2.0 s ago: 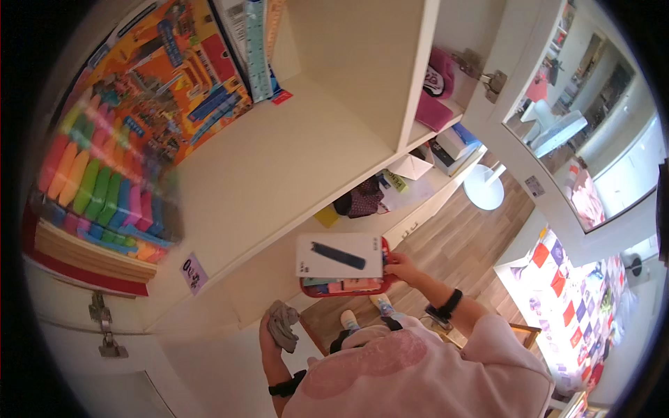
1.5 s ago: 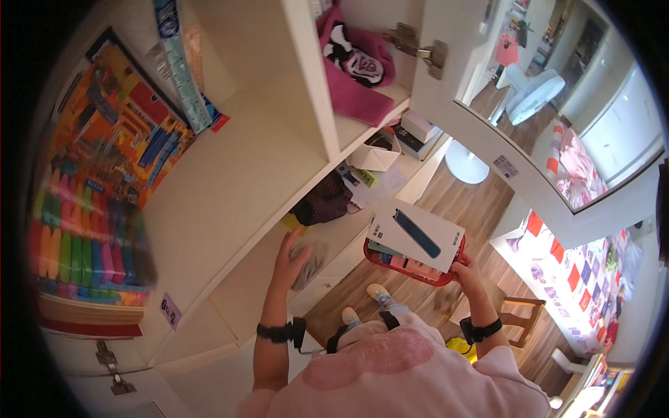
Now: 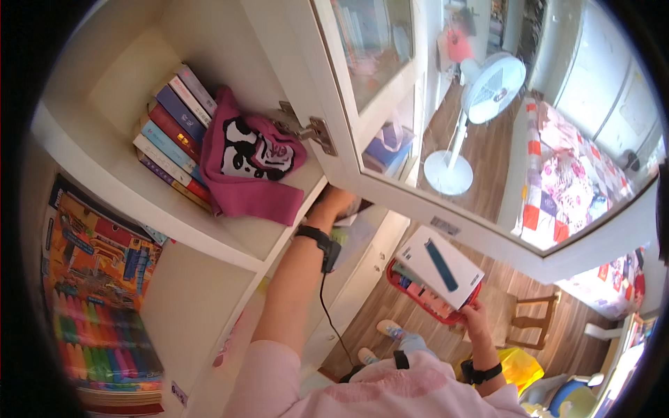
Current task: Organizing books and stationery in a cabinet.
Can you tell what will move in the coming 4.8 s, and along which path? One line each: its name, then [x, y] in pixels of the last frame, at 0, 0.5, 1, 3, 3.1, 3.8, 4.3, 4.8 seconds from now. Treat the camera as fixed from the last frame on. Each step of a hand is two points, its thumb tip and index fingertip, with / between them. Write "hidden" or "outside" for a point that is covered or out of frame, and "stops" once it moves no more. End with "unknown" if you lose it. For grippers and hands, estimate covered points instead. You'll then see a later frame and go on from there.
red basket with white box on top: [435, 278] [370, 276] [333, 276] [307, 267] stops
grey cleaning cloth: hidden [361, 221] hidden [313, 336] [313, 341] [298, 332] [297, 406] [286, 385]
dark mesh pouch: hidden hidden [352, 213] [349, 201] stops
flat yellow case: [282, 298] [282, 298] [282, 298] [282, 298] [282, 298] [282, 298] [302, 279] [335, 249]
left hand: [362, 182]/[359, 171] [358, 215]/[366, 205] [364, 225]/[367, 225] [298, 326]/[293, 317] [300, 321]/[292, 311] [287, 322]/[278, 313] [287, 400]/[277, 391] [276, 382]/[270, 373]
right hand: [462, 309]/[461, 298] [412, 292]/[408, 283] [340, 279]/[340, 277] [351, 211]/[360, 187] [355, 207]/[366, 187] [322, 298]/[317, 289] [289, 311]/[279, 299] [373, 266]/[362, 250]

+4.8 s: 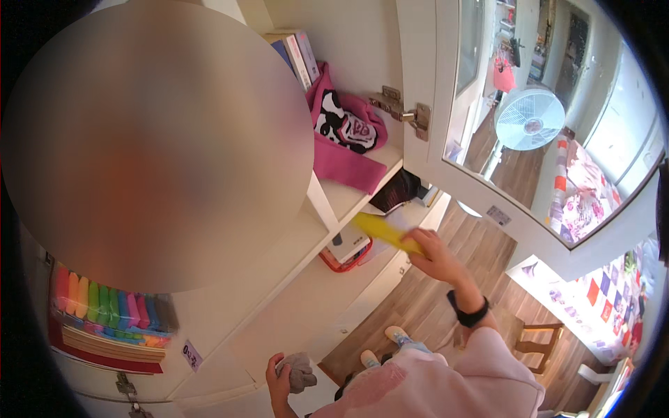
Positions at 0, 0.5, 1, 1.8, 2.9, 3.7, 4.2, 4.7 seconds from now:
grey cleaning cloth: [298, 372] hidden hidden [302, 376] [125, 303] [350, 331] [288, 390] [274, 413]
flat yellow case: [389, 234] [465, 1] outside outside stops
pack of colorful modeling clay: [113, 304] hidden hidden [122, 273] [307, 235] [465, 244] [347, 315] [299, 327]
left hand: [288, 367]/[283, 357] [293, 353]/[288, 343] [303, 344]/[301, 334] [289, 367]/[285, 360] [257, 376]/[186, 360] [338, 307]/[342, 292] [261, 383]/[267, 373] [252, 412]/[253, 403]
right hand: [419, 257]/[412, 240] [535, 132]/[529, 79] outside [106, 334]/[73, 265] [321, 353]/[320, 297] [517, 263]/[502, 244] [355, 303]/[346, 298] [303, 312]/[291, 305]

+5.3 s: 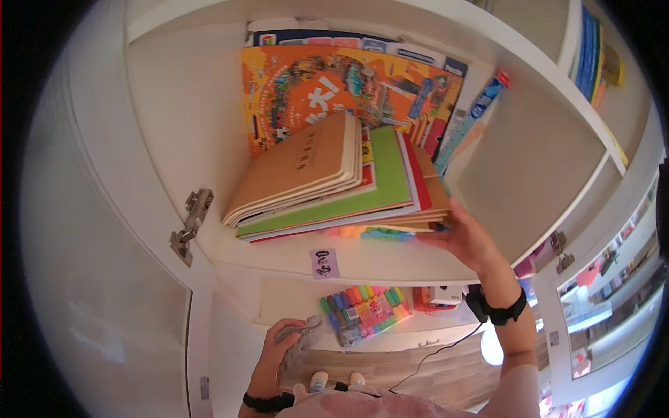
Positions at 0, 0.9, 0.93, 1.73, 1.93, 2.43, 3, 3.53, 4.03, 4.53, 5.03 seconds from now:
grey cleaning cloth: [300, 341] [283, 324] [283, 320] [254, 334] [254, 333] [272, 331] [301, 316] [529, 329] [446, 368] [327, 347] [272, 302]
pack of colorful modeling clay: [376, 232] [376, 232] [376, 232] [376, 232] [376, 232] [387, 203] [459, 174] [520, 259] [510, 334] [394, 324] [367, 312]
bunch of yellow notebooks with brown spines: [413, 224] [299, 152] [294, 151] [306, 165] [307, 177] [381, 216] stops
bunch of brown kraft notebooks: [431, 193] [259, 160] [254, 159] [268, 152] [267, 152] [255, 151] stops
stack of tan kraft exercise books: [298, 167] [208, 156] [204, 157] stops
stack of red, white and green paper sheets: [371, 188] [230, 150] [221, 149] [230, 142] [225, 142] stops
left hand: [300, 335]/[301, 326] [289, 319]/[289, 310] [287, 316]/[287, 306] [255, 328]/[254, 317] [258, 326]/[257, 315] [267, 327]/[267, 316] [292, 325]/[286, 307] [483, 354]/[494, 344] [470, 333]/[477, 330] [311, 325]/[320, 324] [286, 308]/[283, 300]
right hand: [452, 199]/[433, 201] [266, 121]/[294, 112] [246, 146]/[280, 117] [245, 163]/[300, 95] [251, 164]/[304, 96] [418, 243]/[411, 195] [499, 221]/[507, 192] [533, 324]/[539, 310] [524, 363]/[524, 357] [415, 335]/[413, 330] [458, 306]/[457, 294]

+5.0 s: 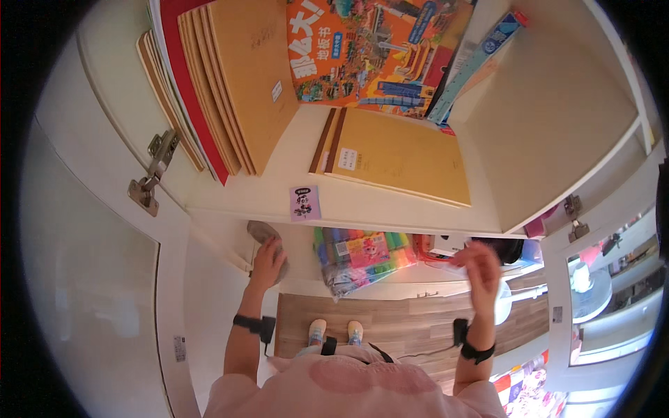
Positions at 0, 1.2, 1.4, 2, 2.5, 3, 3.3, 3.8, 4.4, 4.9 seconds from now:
grey cleaning cloth: [268, 247] [286, 261] stops
bunch of yellow notebooks with brown spines: [392, 155] [392, 155] [392, 155] [392, 155] [392, 155] [405, 156] [401, 159] [398, 159] [309, 73] [281, 72]
bunch of brown kraft notebooks: [243, 89] [323, 91] [291, 80] [262, 54] [253, 50] [271, 63] [265, 62] [266, 49] [249, 43] [250, 45]
stack of tan kraft exercise books: [167, 102] [273, 60] [220, 62] [174, 69] [174, 94] stops
stack of red, white and green paper sheets: [191, 99] [301, 61] [247, 39] [201, 35] [179, 45] [194, 28] [186, 30] [187, 35] [190, 26] [191, 39]
left hand: [284, 252]/[281, 244] [280, 111]/[237, 71] [241, 90]/[208, 71] [230, 111]/[202, 86] [255, 91]/[201, 55] [242, 83]/[201, 50] [238, 85]/[199, 52] [241, 84]/[202, 50] [240, 87]/[206, 56] [265, 81]/[223, 61]
right hand: [465, 262]/[465, 249] [301, 76]/[305, 61] [244, 76]/[267, 47] [222, 76]/[272, 48] [305, 113]/[308, 77] [419, 153]/[420, 129] [391, 155]/[382, 131] [403, 138]/[394, 120] [323, 47]/[320, 38] [290, 56]/[297, 37]

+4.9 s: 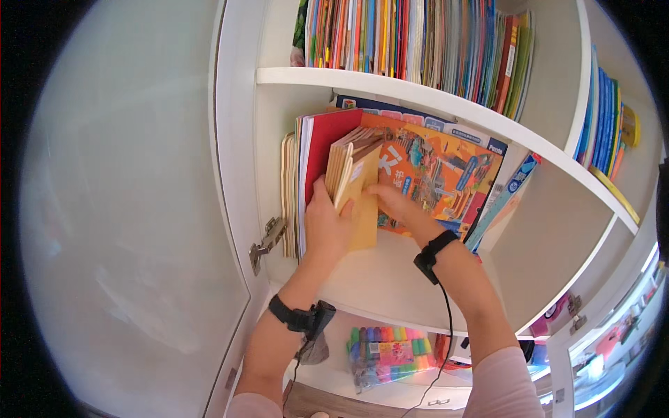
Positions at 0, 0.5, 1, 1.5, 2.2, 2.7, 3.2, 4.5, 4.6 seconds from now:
bunch of yellow notebooks with brown spines: [358, 196] [395, 235] [435, 242] [499, 394] [400, 358] [397, 347] stops
bunch of brown kraft notebooks: [339, 167] [389, 171] [439, 172] [504, 413] [377, 381] [377, 380] [377, 376] hidden hidden
stack of tan kraft exercise books: [289, 193] [289, 193] [333, 207] [338, 208] [347, 207] [344, 209] [360, 230] [532, 324] [538, 328]
stack of red, white and green paper sheets: [314, 157] [361, 143] [359, 212] [396, 211] [408, 207] [393, 207] [403, 261] [395, 276] [395, 276]
left hand: [352, 204]/[324, 179] [378, 238]/[354, 201] [345, 196]/[373, 193] [364, 204]/[380, 200] [380, 214]/[385, 203] [386, 228]/[387, 212] [357, 262]/[351, 216] [446, 340]/[437, 315] [453, 352]/[446, 323]
right hand: [366, 186]/[370, 167] [424, 243]/[428, 210] [446, 258]/[458, 233] outside/[514, 404] [403, 366]/[404, 362] [428, 259]/[431, 239] [422, 244]/[415, 239] [492, 324]/[494, 290] [502, 326]/[500, 296]

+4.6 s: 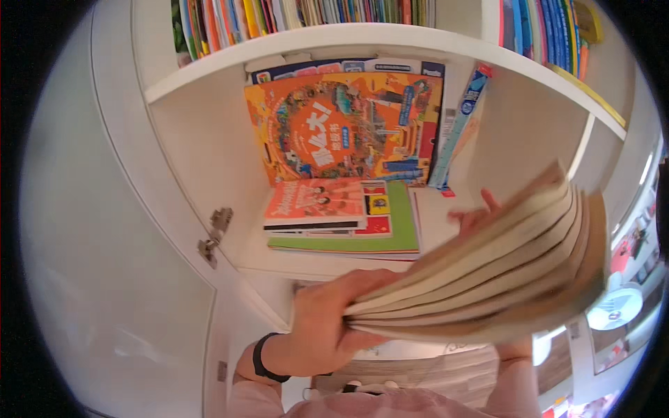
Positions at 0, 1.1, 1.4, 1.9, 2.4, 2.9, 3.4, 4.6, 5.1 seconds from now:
stack of tan kraft exercise books: [491, 272] [453, 325] [426, 335] [395, 315] [386, 317] stops
orange paperback with cartoon children: [316, 202] [316, 202] [316, 202] [316, 202] [322, 202] [323, 215] [357, 187] [439, 335] [399, 311]
left hand: [381, 316]/[374, 280] [410, 341]/[405, 320] [391, 308]/[393, 305] [298, 281]/[298, 278] [318, 195]/[303, 179] [319, 210]/[301, 193] [331, 162]/[320, 146] [320, 320]/[310, 306] [320, 321]/[309, 307]
right hand: [469, 264]/[460, 230] [448, 344]/[451, 328] [451, 337]/[442, 330] [413, 320]/[408, 320] [410, 353]/[404, 351] [431, 352]/[426, 349] [435, 339]/[433, 331] [458, 349]/[455, 336] [406, 326]/[397, 323]

